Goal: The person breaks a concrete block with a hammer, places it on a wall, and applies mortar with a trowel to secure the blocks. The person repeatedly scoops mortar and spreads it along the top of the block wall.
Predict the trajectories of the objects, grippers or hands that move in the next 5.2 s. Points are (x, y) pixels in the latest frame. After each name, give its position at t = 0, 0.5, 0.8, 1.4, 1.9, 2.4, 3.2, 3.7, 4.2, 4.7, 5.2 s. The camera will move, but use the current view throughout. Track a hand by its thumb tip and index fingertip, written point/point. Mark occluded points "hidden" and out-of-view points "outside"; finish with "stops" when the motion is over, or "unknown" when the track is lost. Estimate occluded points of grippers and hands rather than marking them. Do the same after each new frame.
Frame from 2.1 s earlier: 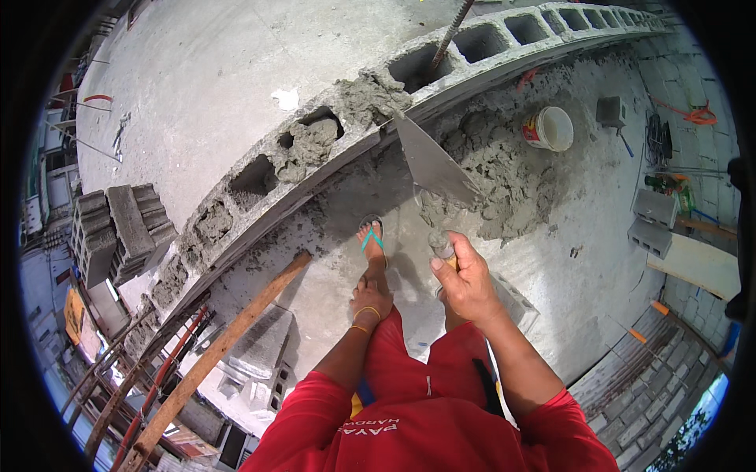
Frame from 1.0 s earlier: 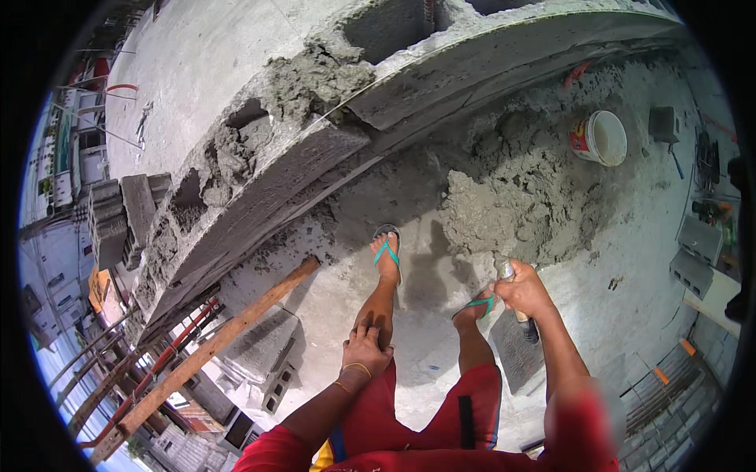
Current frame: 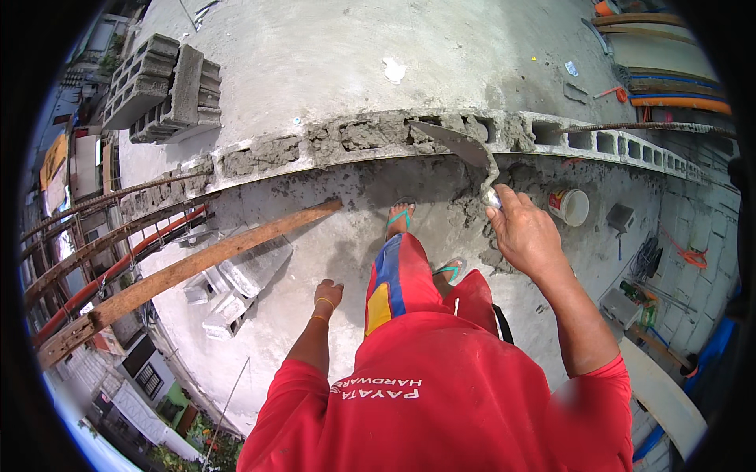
metal trowel with wooden handle: (482, 163) (529, 172) (396, 176) (530, 175) (560, 210) (476, 247) (448, 222) (454, 205) (458, 202) (481, 240) (476, 242)
left hand: (342, 284)/(334, 279) (357, 238)/(355, 237) (343, 239)/(342, 239) (340, 222)/(339, 222) (357, 222)/(351, 220) (428, 277)/(428, 256) (412, 277)/(410, 252) (415, 274)/(411, 248) (413, 271)/(411, 246) (412, 271)/(408, 249) (411, 274)/(407, 252)
right hand: (491, 208)/(504, 197) (524, 209)/(532, 203) (399, 194)/(404, 197) (535, 190)/(523, 191) (559, 230)/(548, 227) (467, 264)/(470, 264) (443, 232)/(444, 234) (443, 208)/(445, 210) (449, 200)/(451, 203) (487, 245)/(475, 249) (473, 245)/(464, 255)

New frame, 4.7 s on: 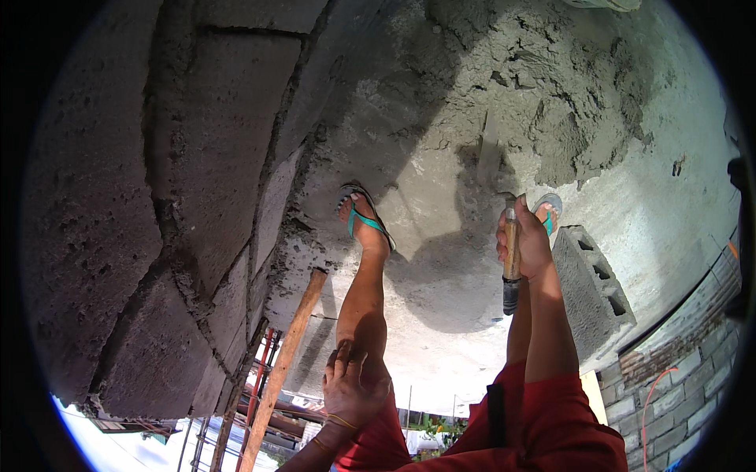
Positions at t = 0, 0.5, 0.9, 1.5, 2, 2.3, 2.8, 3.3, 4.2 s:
metal trowel with wooden handle: (501, 194) (508, 176) (550, 167) (494, 259) (473, 193) (470, 191) (473, 244) (504, 198) hidden
left hand: (383, 381)/(363, 351) (390, 379)/(367, 350) (391, 378)/(371, 353) (382, 378)/(362, 350) (368, 377)/(351, 349) (370, 375)/(353, 349) (363, 374)/(346, 347) (379, 368)/(356, 340) unknown
right hand: (517, 195)/(502, 216) (503, 194)/(506, 210) (555, 178)/(540, 198) (470, 274)/(473, 275) (453, 216)/(470, 207) (457, 215)/(459, 224) (452, 246)/(454, 253) (477, 227)/(487, 224) unknown

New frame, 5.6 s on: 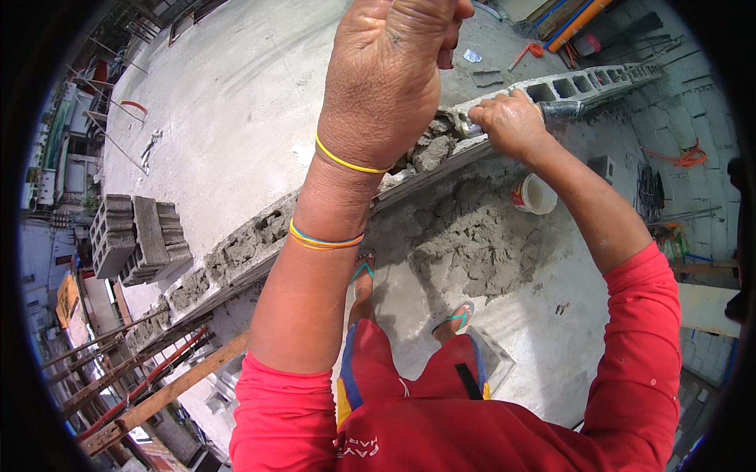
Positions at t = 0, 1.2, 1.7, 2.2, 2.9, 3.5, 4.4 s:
metal trowel with wooden handle: (470, 124) (470, 205) (511, 154) (486, 147) (461, 146) (466, 172) (473, 145)
left hand: outside/(455, 11) outside/(470, 13) outside/(456, 15) outside/(446, 21) outside/(422, 39) outside/(459, 16) outside/(424, 39)
right hand: (487, 118)/(481, 117) (477, 243)/(498, 231) (502, 188)/(518, 185) (458, 163)/(472, 175) (431, 166)/(445, 172) (461, 195)/(478, 196) (466, 150)/(454, 170)

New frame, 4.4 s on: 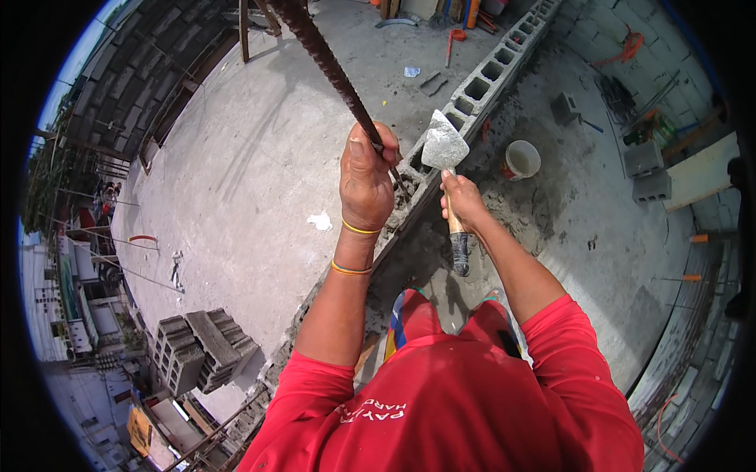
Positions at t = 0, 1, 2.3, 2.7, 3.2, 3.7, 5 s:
metal trowel with wooden handle: (446, 165) (549, 259) (518, 272) (490, 308) (486, 268) (483, 271) (541, 153)
left hand: (348, 140)/(388, 144) (335, 101)/(354, 79) (481, 318)/(478, 314) (477, 329)/(471, 329) (474, 325)/(468, 322) (473, 324)/(468, 322) (414, 323)/(410, 323)
right hand: (443, 171)/(443, 189) (545, 282)/(551, 277) (507, 281)/(512, 280) (478, 317)/(480, 319) (480, 272)/(484, 275) (479, 272)/(478, 283) (554, 168)/(559, 162)

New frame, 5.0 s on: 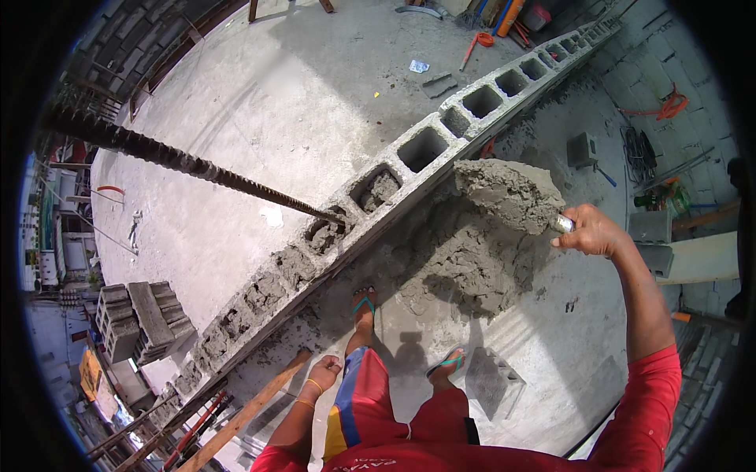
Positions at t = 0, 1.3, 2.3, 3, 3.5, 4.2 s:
metal trowel with wooden handle: (548, 217) (498, 158) (490, 192) (483, 153) (466, 181) (419, 350)
left hand: (339, 365)/(336, 362) (296, 367)/(297, 367) (305, 369)/(305, 370) (310, 369)/(311, 371) (316, 357)/(317, 359) (356, 387)/(352, 361)
right hand: (559, 244)/(568, 236) (499, 196)/(507, 189) (496, 235)/(505, 221) (517, 191)/(513, 177) (469, 231)/(476, 216) (402, 357)/(406, 359)

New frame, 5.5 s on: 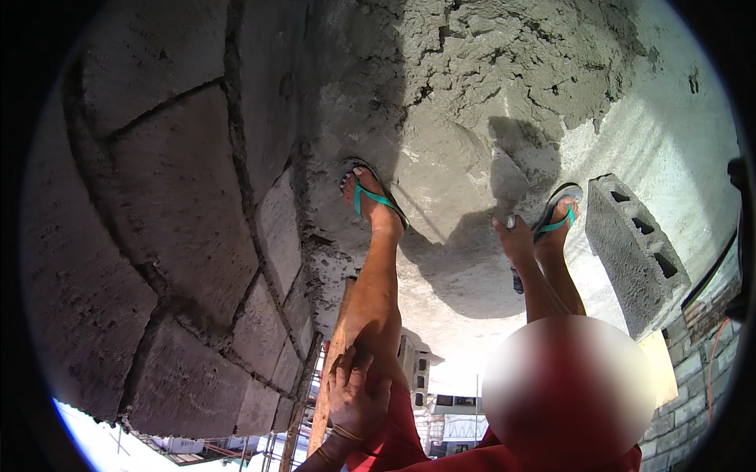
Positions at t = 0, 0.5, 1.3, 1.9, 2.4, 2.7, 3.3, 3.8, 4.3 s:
metal trowel with wooden handle: (510, 203) (432, 186) hidden hidden hidden hidden hidden hidden hidden
left hand: (382, 384)/(369, 358) (386, 370)/(368, 343) (289, 395)/(283, 369) (293, 371)/(293, 355) (293, 356)/(295, 345) (313, 365)/(315, 359) (367, 430)/(372, 426) (348, 432)/(351, 424) (394, 451)/(398, 447)
right hand: (496, 219)/(505, 223) (423, 216)/(441, 208) unknown

